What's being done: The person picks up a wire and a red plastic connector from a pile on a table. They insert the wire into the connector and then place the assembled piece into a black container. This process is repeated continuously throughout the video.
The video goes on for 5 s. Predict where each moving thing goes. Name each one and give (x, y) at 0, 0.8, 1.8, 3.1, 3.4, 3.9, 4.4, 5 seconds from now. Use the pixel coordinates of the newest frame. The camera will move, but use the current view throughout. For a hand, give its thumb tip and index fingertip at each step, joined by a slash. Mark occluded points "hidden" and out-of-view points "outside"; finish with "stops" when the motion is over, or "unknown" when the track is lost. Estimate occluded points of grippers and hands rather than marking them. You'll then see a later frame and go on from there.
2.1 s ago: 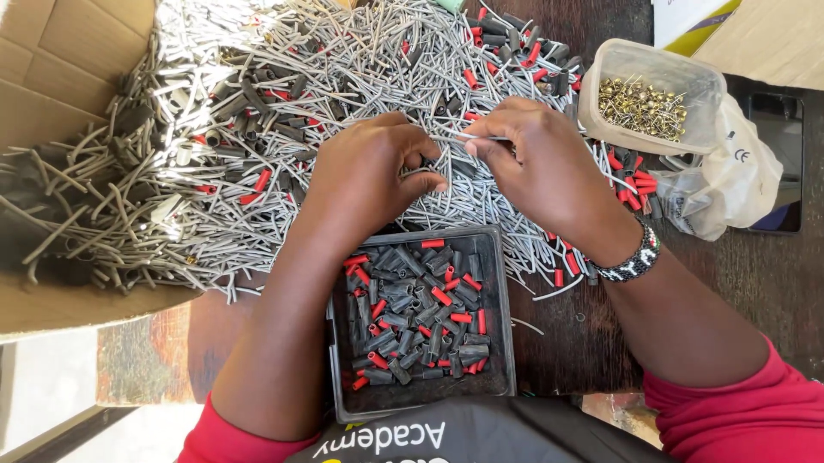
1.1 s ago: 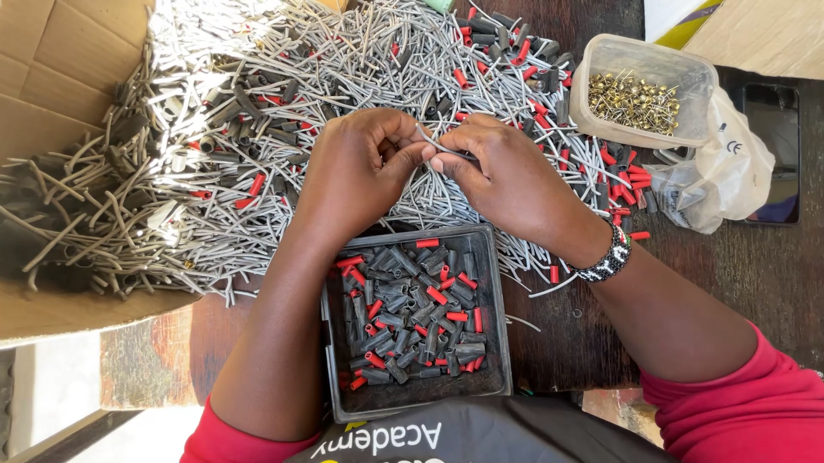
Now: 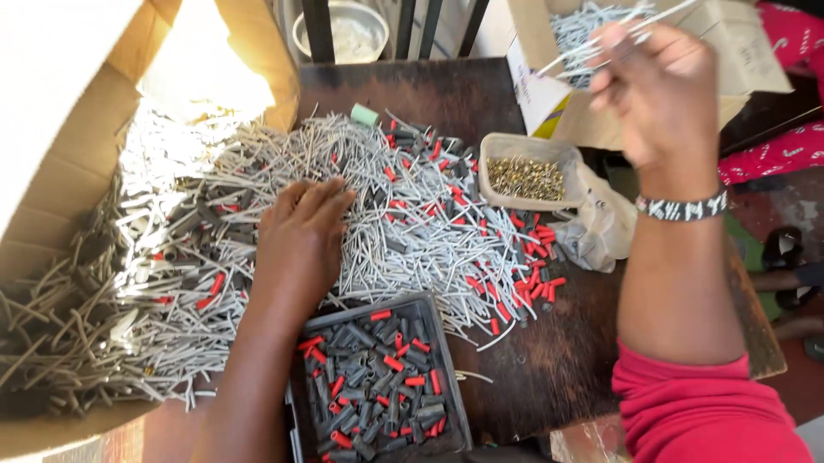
small bunch of grey wires: hidden hidden hidden (356, 224) (353, 223) (357, 221) (649, 23) hidden
left hand: (339, 227)/(351, 190) (330, 222)/(352, 222) (306, 197)/(311, 195) (352, 212)/(343, 202) (351, 212)/(336, 202) (352, 208)/(347, 192) (323, 220)/(320, 191) (338, 226)/(340, 210)
right hand: (606, 32)/(602, 36) (545, 112)/(538, 104) (357, 214)/(348, 200) (359, 208)/(345, 199) (347, 222)/(344, 212) (355, 223)/(361, 205) (629, 26)/(631, 24) (532, 110)/(522, 110)

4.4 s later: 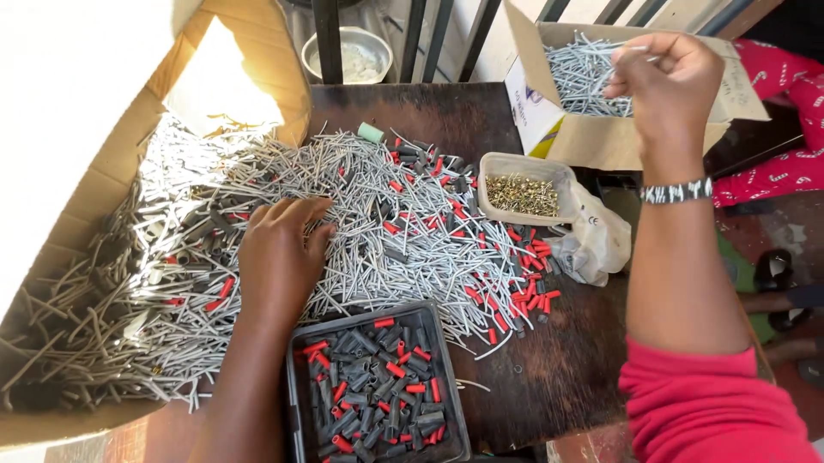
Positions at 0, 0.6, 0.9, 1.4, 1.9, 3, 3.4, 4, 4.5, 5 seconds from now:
small bunch of grey wires: hidden hidden hidden hidden (393, 206) (481, 179) (654, 44) hidden hidden hidden
short grey wire: hidden hidden hidden hidden hidden (479, 132) (563, 170) (553, 171) (565, 152) hidden
black plastic connector: hidden hidden hidden hidden hidden hidden hidden (380, 316) (367, 335) (374, 348)
left hand: (329, 228)/(327, 200) (343, 234)/(345, 219) (328, 221)/(336, 218) (326, 213)/(319, 225) (362, 217)/(359, 221) (395, 258)/(390, 250) (388, 247)/(386, 244) (395, 324)/(381, 309) (374, 351)/(364, 325) (373, 362)/(367, 335)
right hand: (616, 57)/(617, 55) (528, 129)/(518, 129) (430, 202)/(401, 200) (412, 224)/(400, 215) (407, 202)/(405, 201) (482, 172)/(489, 166) (650, 28)/(666, 22) (557, 143)/(575, 148) (584, 123)/(583, 148) (687, 71)/(690, 63)

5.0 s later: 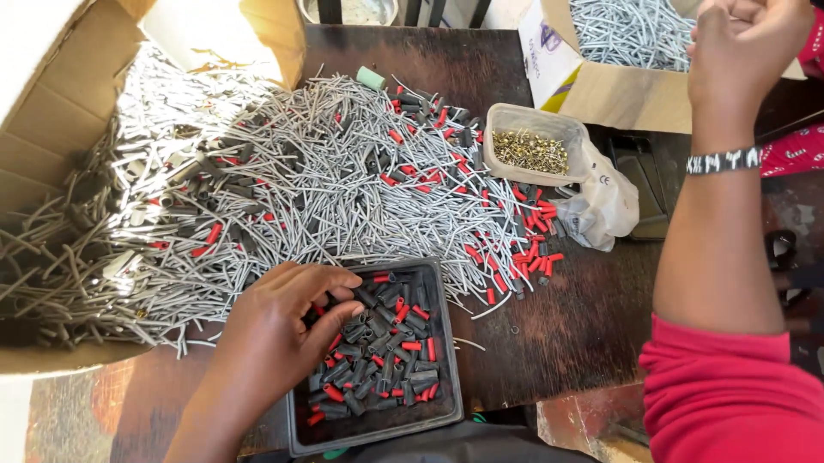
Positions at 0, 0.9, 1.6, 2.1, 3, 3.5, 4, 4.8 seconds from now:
thick bunch of grey wires: hidden hidden hidden hidden (397, 199) (412, 201) (413, 205) (403, 165)
left hand: (362, 310)/(358, 284) (362, 249)/(369, 206) (359, 202)/(357, 200) (384, 218)/(372, 214) (371, 194)/(372, 188) (364, 173)/(355, 176) (364, 176)/(363, 176) (377, 186)/(373, 189)
right hand: (721, 12)/(725, 2) (426, 181)/(416, 182) (406, 183)/(409, 176) (394, 212)/(407, 186) (406, 211)/(410, 197) (409, 208)/(411, 200) (412, 211)/(413, 198) (408, 178)/(412, 186)

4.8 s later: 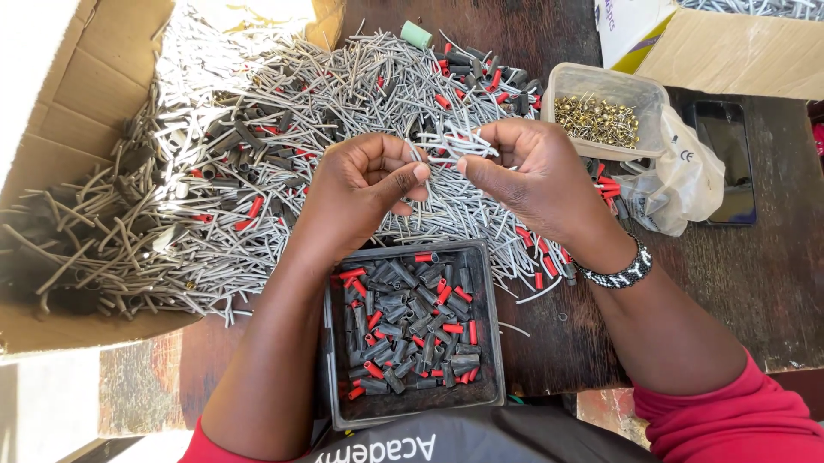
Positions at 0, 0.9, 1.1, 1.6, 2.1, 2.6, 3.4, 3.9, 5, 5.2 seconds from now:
thick bunch of grey wires: (456, 145) (457, 158) (527, 100) outside hidden hidden hidden hidden hidden hidden
small brass terminal: hidden hidden hidden hidden hidden hidden hidden hidden (547, 82) (582, 78)
left hand: (426, 169)/(421, 172) (438, 183)/(432, 161) (421, 178)/(417, 152) (405, 189)/(399, 138) (391, 169)/(387, 138) (374, 172)/(381, 152) (365, 174)/(372, 163) (367, 175)/(374, 164) (372, 162)/(375, 158) (372, 158)/(377, 153)
right hand: (461, 160)/(463, 168) (444, 179)/(451, 170) (508, 130)/(518, 131) outside outside (531, 76)/(511, 69) (483, 98)/(477, 112) (469, 94)/(460, 98) (546, 82)/(555, 74) (580, 85)/(584, 75)

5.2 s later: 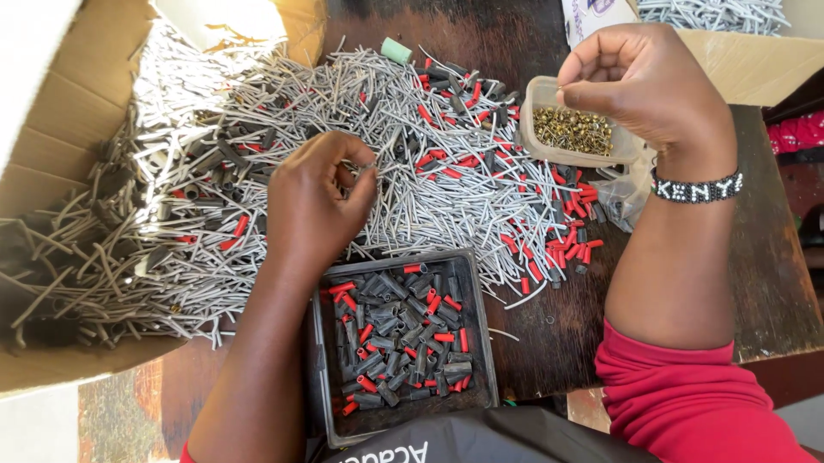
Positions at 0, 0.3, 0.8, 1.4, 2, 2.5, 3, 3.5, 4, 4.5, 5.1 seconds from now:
small bunch of grey wires: hidden (375, 146) (375, 142) (410, 130) (463, 91) (449, 108) (409, 143) (512, 68) (614, 61) (620, 55) hidden
short grey wire: hidden hidden hidden hidden hidden (275, 89) (397, 149) hidden hidden hidden hidden
left hand: (361, 172)/(365, 168) (368, 157)/(366, 149) (380, 154)/(371, 142) (380, 171)/(362, 129) (227, 95)/(221, 96) (247, 100)/(264, 97) (387, 143)/(389, 132) (336, 140)/(338, 135) (359, 161)/(373, 153) (376, 165)/(386, 159) (364, 174)/(373, 170)
right hand: (558, 96)/(562, 87) (582, 76)/(584, 70) (381, 164)/(373, 159) (401, 129)/(395, 135) (455, 88)/(441, 112) (442, 101)/(421, 134) (406, 135)/(383, 135) (512, 80)/(481, 67) (599, 56)/(585, 68) (603, 54)/(593, 73) outside

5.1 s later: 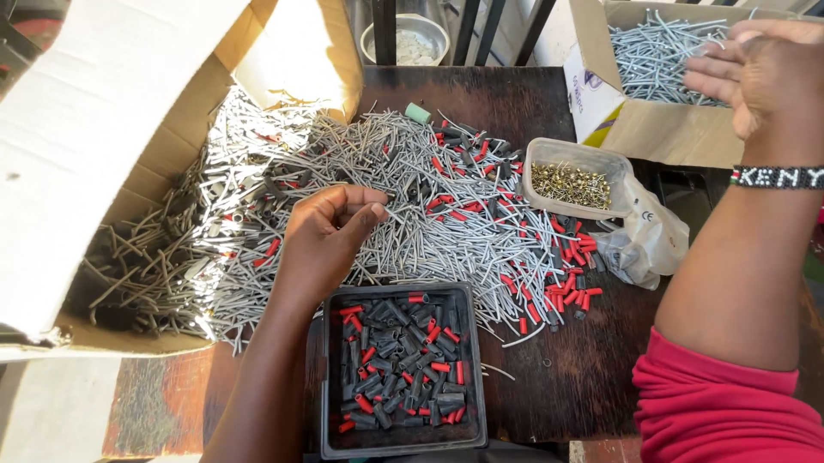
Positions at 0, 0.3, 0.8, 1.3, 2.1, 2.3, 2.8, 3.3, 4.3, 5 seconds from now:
small bunch of grey wires: hidden hidden hidden hidden hidden hidden (430, 255) (400, 331) stops
short grey wire: hidden hidden hidden hidden hidden hidden hidden hidden (382, 222) (418, 227)
left hand: (377, 207)/(385, 205) (401, 207)/(404, 200) (393, 213)/(389, 202) (407, 241)/(398, 224) (380, 237)/(390, 228) (379, 237)/(389, 226) (368, 220)/(368, 208) (377, 254)/(391, 234) (369, 227)/(374, 223) (391, 231)/(391, 206)
right hand: (730, 36)/(700, 51) (686, 66)/(691, 52) (445, 201)/(438, 172) (421, 230)/(409, 212) (422, 238)/(423, 236) (429, 229)/(429, 234) (412, 267)/(424, 267) (436, 241)/(439, 248) (397, 237)/(394, 219) (403, 242)/(400, 249)

